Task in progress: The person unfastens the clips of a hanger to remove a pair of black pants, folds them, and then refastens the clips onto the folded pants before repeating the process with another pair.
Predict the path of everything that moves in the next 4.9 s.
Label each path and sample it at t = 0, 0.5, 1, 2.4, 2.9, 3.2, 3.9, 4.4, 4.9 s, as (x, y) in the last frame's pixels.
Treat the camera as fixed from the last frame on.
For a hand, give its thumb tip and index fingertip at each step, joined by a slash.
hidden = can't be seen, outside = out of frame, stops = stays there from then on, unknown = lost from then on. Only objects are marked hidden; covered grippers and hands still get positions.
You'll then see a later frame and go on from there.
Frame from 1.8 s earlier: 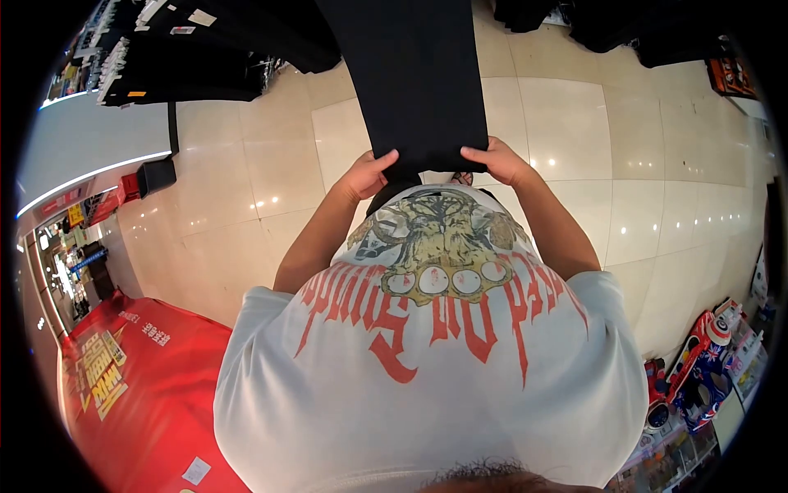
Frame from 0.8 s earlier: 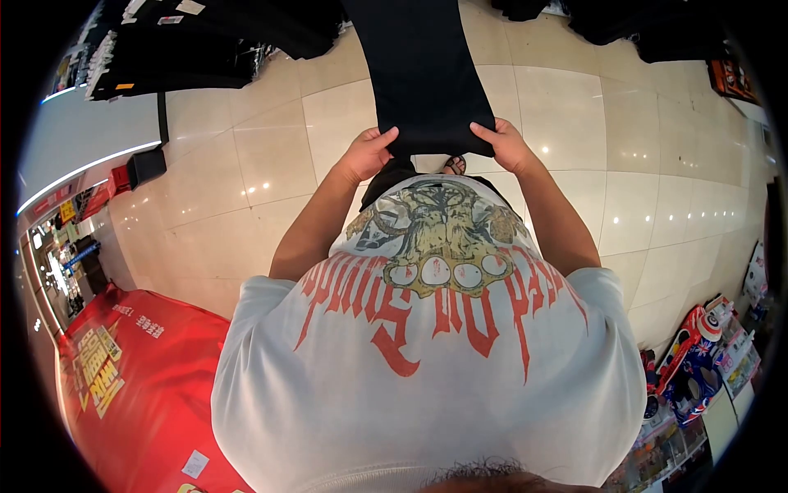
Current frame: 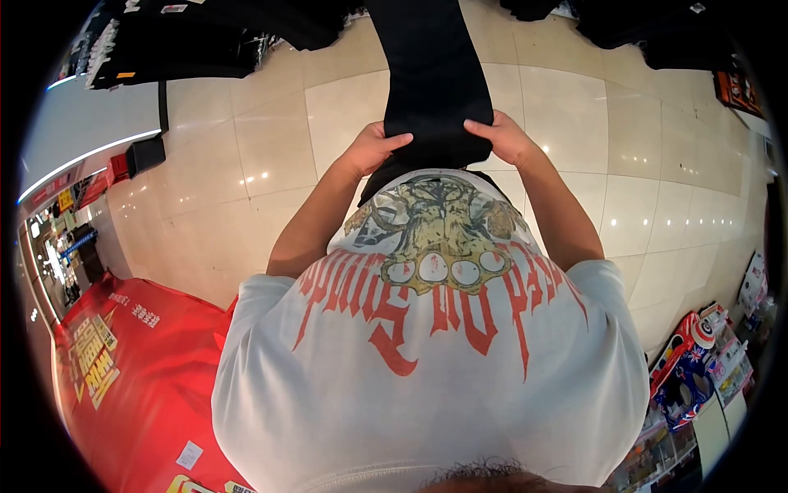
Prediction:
black pants: (431, 68) (440, 70) (429, 59) (461, 73) (452, 87) (457, 78) (448, 87) (449, 85) (451, 79)
left hand: (407, 128)/(414, 126) (413, 127)/(417, 120) (398, 127)/(410, 106) (409, 169)/(416, 136) (431, 193)/(429, 173) (438, 195)/(438, 171) (443, 191)/(442, 178) (444, 185)/(446, 173) (447, 171)/(448, 162)
right hand: (465, 121)/(459, 119) (470, 115)/(469, 120) (486, 113)/(477, 101) (512, 140)/(505, 140) (486, 171)/(480, 167) (484, 171)/(481, 166) (488, 183)/(480, 175) (498, 177)/(486, 174) (492, 177)/(488, 165)

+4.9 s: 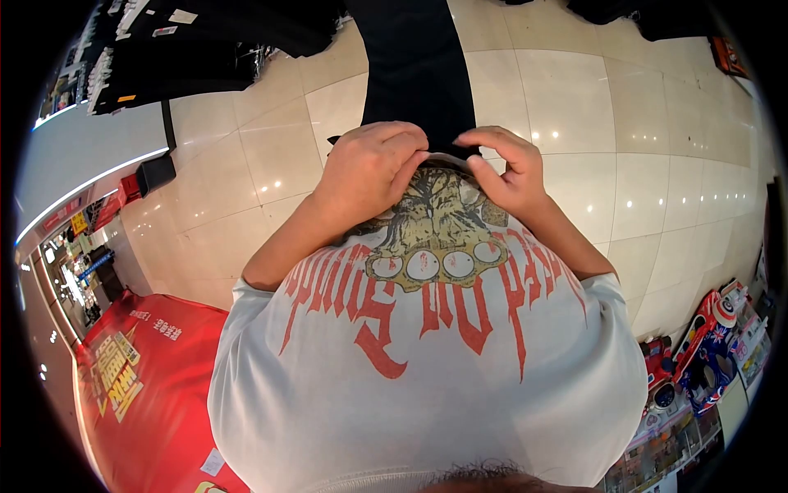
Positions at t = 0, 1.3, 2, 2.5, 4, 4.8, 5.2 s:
black pants: (414, 64) (407, 75) (392, 83) (390, 88) (414, 82) (407, 76) (407, 74)
left hand: (422, 154)/(420, 145) (408, 168)/(409, 156) (397, 171)/(398, 164) (399, 171)/(400, 163) (369, 156)/(370, 146) (412, 166)/(414, 136) (409, 162)/(408, 144)
right hand: (469, 155)/(464, 144) (442, 165)/(441, 159) (438, 173)/(441, 165) (425, 173)/(429, 164) (460, 154)/(456, 140) (446, 158)/(436, 147) (447, 156)/(438, 147)

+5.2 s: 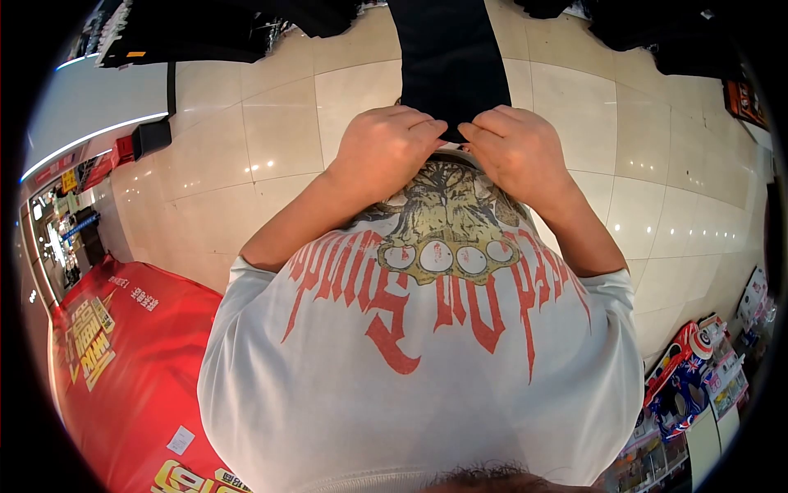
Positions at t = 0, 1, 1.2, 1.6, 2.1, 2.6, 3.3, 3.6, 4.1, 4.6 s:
black pants: (451, 57) (455, 63) (454, 63) (452, 64) (439, 58) (436, 61) (430, 45) (443, 38) (432, 35) (407, 20)
left hand: (436, 144)/(439, 125) (397, 129)/(401, 120) (388, 127)/(392, 118) (379, 132)/(383, 119) (431, 147)/(433, 131) (426, 137)/(428, 122) (416, 135)/(418, 121) (394, 122)/(400, 111) (373, 115)/(379, 100) (393, 116)/(403, 106)
right hand: (476, 143)/(469, 133) (489, 147)/(487, 132) (491, 146)/(489, 132) (490, 144)/(487, 130) (463, 143)/(457, 136) (491, 140)/(487, 125) (465, 136)/(460, 121) (485, 128)/(483, 113) (524, 123)/(521, 108) (504, 129)/(497, 118)

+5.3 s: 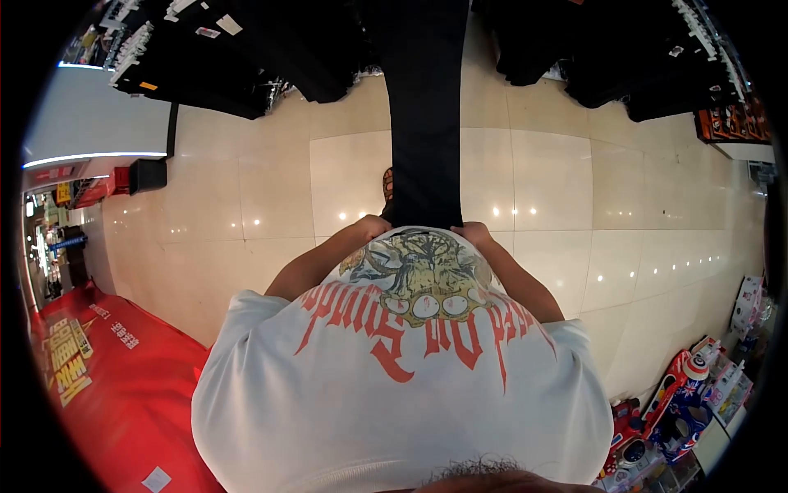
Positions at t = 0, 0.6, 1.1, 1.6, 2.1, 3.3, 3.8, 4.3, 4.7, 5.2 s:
black pants: (424, 96) (429, 30) outside outside outside outside outside outside outside outside
left hand: (397, 231)/(396, 235) (396, 234)/(394, 236) (382, 219)/(376, 220) (342, 248)/(343, 252) (348, 199)/(347, 206) outside outside outside outside outside
right hand: (451, 226)/(456, 229) (447, 224)/(450, 224) (458, 215)/(457, 216) (502, 248)/(502, 247) (442, 209)/(446, 210) outside outside outside outside outside

